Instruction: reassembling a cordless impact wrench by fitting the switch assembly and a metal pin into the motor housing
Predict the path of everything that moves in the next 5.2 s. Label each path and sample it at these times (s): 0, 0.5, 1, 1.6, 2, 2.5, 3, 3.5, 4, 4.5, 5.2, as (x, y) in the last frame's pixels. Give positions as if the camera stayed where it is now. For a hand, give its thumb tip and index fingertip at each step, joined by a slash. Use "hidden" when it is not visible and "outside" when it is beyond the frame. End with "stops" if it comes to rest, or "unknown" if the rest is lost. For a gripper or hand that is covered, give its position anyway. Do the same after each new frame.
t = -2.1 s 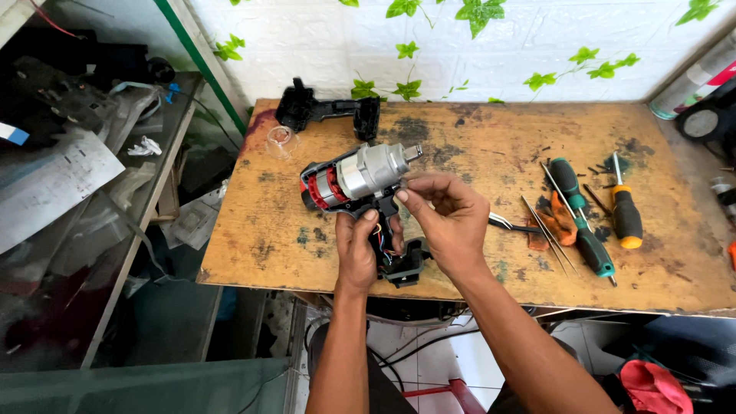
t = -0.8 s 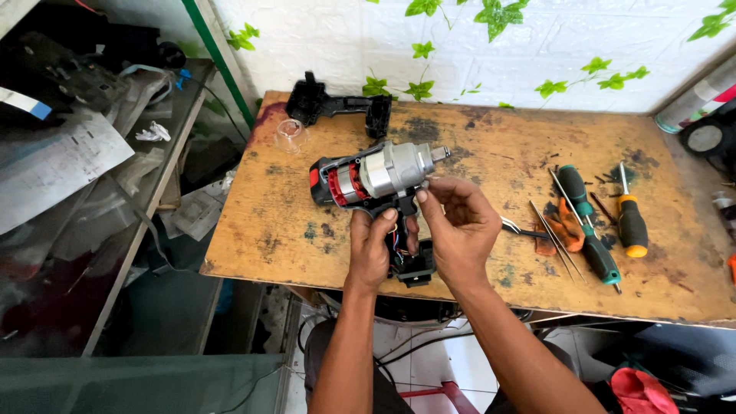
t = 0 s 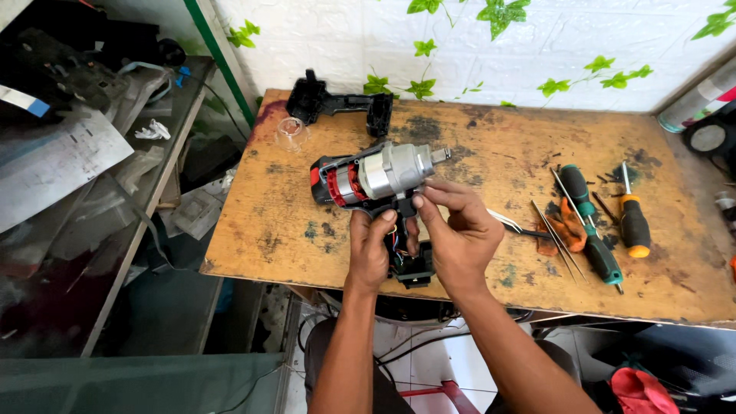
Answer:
cordless impact wrench with open housing: (375, 186) (375, 188) (371, 188) (347, 184) (349, 181) (345, 180) (356, 178) stops
left hand: (396, 212)/(408, 212) (396, 215)/(409, 213) (383, 220)/(380, 214) (354, 218)/(370, 216) (354, 216)/(374, 218) (353, 214)/(374, 207) (362, 211)/(384, 218) (364, 216)/(367, 218) stops
right hand: (417, 200)/(429, 193) (413, 201)/(425, 192) (414, 211)/(444, 199) (427, 204)/(463, 191) (431, 204)/(469, 192) (435, 203)/(459, 198) (432, 198)/(452, 188) (433, 198)/(437, 202) (433, 199)/(445, 204) (430, 197)/(440, 199) (443, 203)/(433, 196)

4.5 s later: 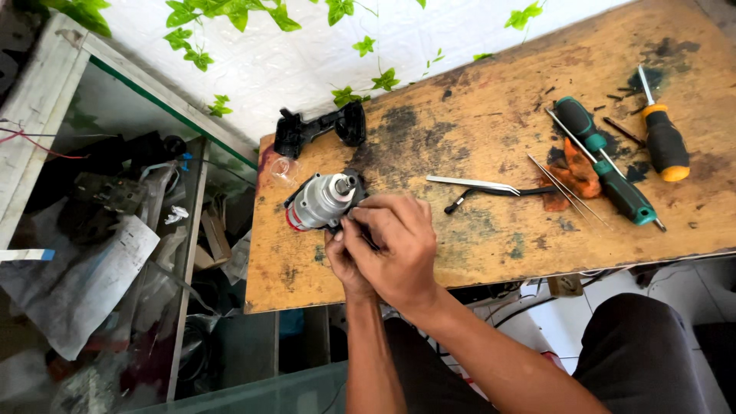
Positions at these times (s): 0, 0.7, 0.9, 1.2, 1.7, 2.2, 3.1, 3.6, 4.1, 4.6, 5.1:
left hand: (341, 235)/(342, 237) (342, 231)/(343, 232) (339, 229)/(340, 228) (341, 229)/(350, 225) (340, 229)/(343, 217) (340, 227)/(341, 225) (343, 233)/(346, 225) (342, 228)/(343, 231) (342, 229)/(343, 236) (344, 231)/(347, 229) (349, 228)/(347, 221)
right hand: (347, 217)/(351, 217) (346, 223)/(333, 221) (348, 216)/(339, 215) (386, 204)/(384, 188) (359, 211)/(356, 200) (351, 215)/(346, 209) (355, 212)/(344, 207) (345, 214)/(344, 210) (344, 219)/(347, 212) (345, 220)/(350, 219) (362, 221)/(363, 219)

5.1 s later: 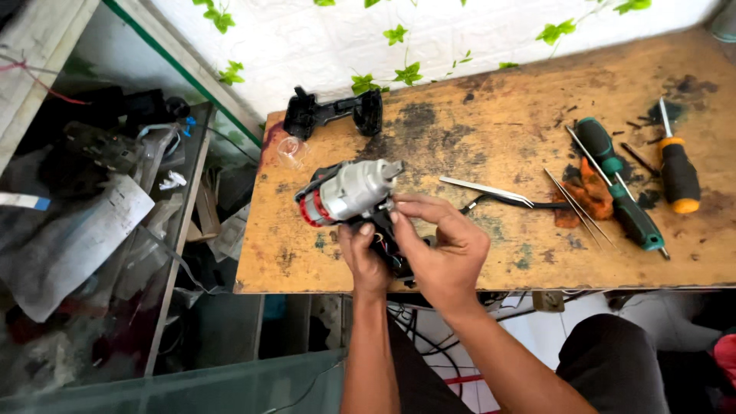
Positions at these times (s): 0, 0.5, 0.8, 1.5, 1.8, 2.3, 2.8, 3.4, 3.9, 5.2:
cordless impact wrench with open housing: (351, 199) (368, 197) (369, 196) (369, 198) (367, 197) (366, 197) (371, 196) (372, 196) (375, 197) (387, 190)
left hand: (370, 217)/(367, 210) (390, 214)/(385, 229) (394, 213)/(387, 231) (396, 213)/(418, 226) (408, 215)/(408, 220) (392, 212)/(413, 225) (406, 220)/(406, 230) (395, 216)/(394, 222) (399, 212)/(395, 230) (413, 218)/(414, 235)
right hand: (393, 212)/(396, 210) (404, 203)/(408, 207) (412, 201)/(415, 205) (428, 196)/(422, 195) (410, 205)/(424, 192) (418, 201)/(418, 188) (415, 200)/(413, 198) (406, 203)/(415, 199) (413, 203)/(420, 207) (425, 193)/(423, 198)

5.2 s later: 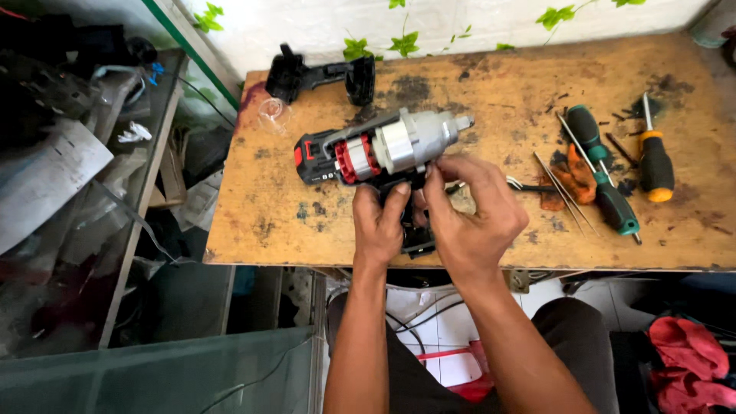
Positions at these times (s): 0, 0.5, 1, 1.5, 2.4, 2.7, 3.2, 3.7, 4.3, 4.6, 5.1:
cordless impact wrench with open housing: (389, 158) (389, 149) (393, 138) (393, 139) (395, 139) (395, 138) (395, 139) (398, 142) (400, 137) (419, 145) (401, 153)
left hand: (415, 188)/(412, 207) (409, 174)/(423, 200) (408, 165)/(424, 193) (409, 165)/(422, 192) (410, 166)/(424, 194) (408, 166)/(420, 193) (409, 168)/(421, 195) (411, 171)/(423, 201) (410, 165)/(409, 179) (419, 167)/(406, 180) (385, 175)/(408, 186)
right hand: (436, 160)/(437, 163) (437, 156)/(435, 154) (439, 144)/(439, 147) (449, 152)/(460, 142) (447, 145)/(447, 145) (444, 144)/(443, 148) (444, 147)/(447, 147) (447, 152)/(448, 148) (472, 177)/(461, 160) (492, 202)/(471, 191) (476, 186)/(476, 186)

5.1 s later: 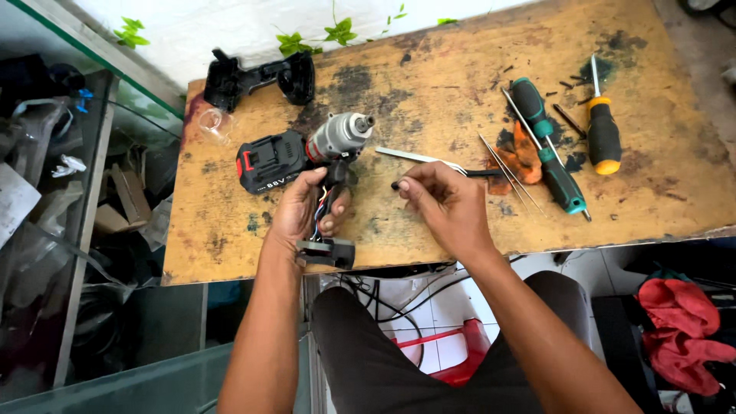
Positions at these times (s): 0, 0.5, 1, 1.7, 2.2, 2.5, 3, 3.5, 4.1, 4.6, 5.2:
cordless impact wrench with open housing: (337, 152) (342, 152) (336, 156) (328, 160) (329, 159) (329, 160) (325, 164) (318, 165) (328, 163) stops
left hand: (322, 178)/(350, 185) (328, 175)/(356, 185) (328, 174)/(342, 191) (325, 175)/(339, 191) (327, 175)/(344, 193) (327, 175)/(347, 188) (327, 175)/(344, 193) (326, 176)/(336, 202) (327, 176)/(347, 194) stops
right hand: (403, 182)/(403, 182) (388, 166)/(378, 138) (347, 161)/(342, 160) (336, 163)/(341, 163) (342, 150)/(342, 166) (337, 163)/(337, 166) (354, 153)/(346, 162) (358, 156)/(349, 156) (356, 161)/(343, 161) (350, 159)/(344, 164) (366, 151)/(341, 162)

